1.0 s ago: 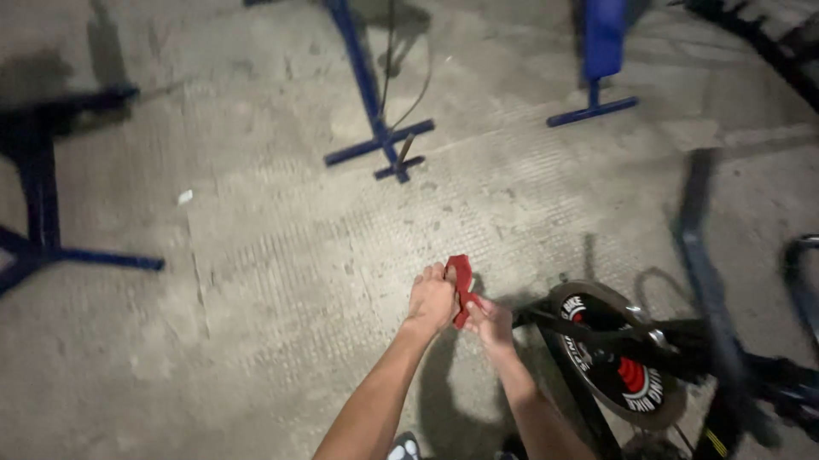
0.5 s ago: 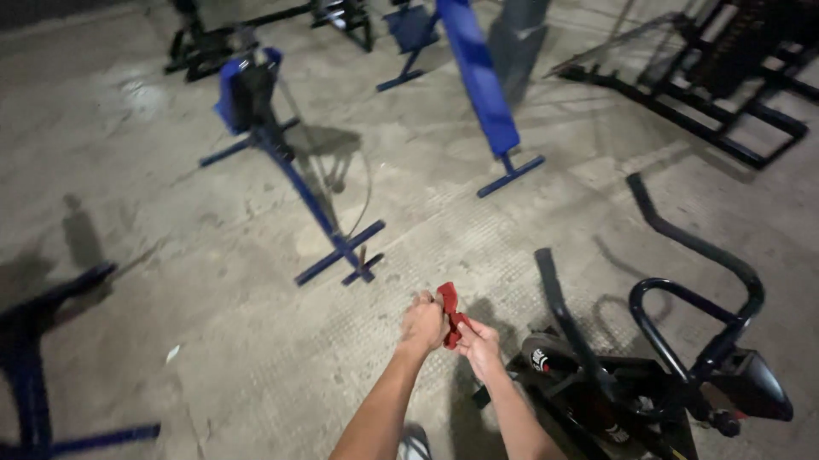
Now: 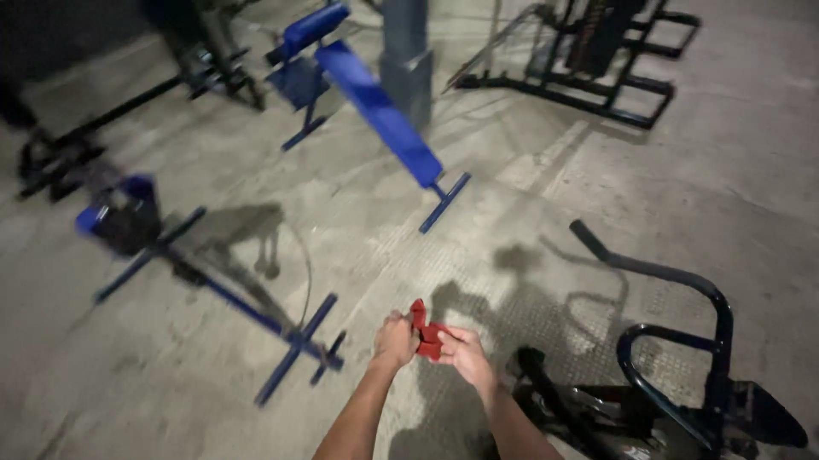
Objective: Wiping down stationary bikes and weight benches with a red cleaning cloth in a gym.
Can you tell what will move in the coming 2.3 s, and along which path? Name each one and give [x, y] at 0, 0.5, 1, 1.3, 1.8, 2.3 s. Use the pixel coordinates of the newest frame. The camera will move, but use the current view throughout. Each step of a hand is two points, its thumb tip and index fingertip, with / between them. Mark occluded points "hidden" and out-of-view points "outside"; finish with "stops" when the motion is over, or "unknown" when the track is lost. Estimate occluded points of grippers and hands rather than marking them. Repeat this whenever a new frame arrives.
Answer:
red cleaning cloth: [426, 333] [422, 241] [465, 202] [473, 172] [508, 147] [532, 135]
left hand: [414, 329]/[410, 316] [411, 231]/[410, 234] [461, 191]/[453, 196] [472, 156]/[472, 162] [505, 134]/[508, 135] [532, 114]/[530, 122]
right hand: [442, 331]/[433, 327] [434, 237]/[427, 235] [481, 203]/[476, 197] [489, 177]/[485, 175] [525, 146]/[518, 150] [545, 134]/[531, 140]

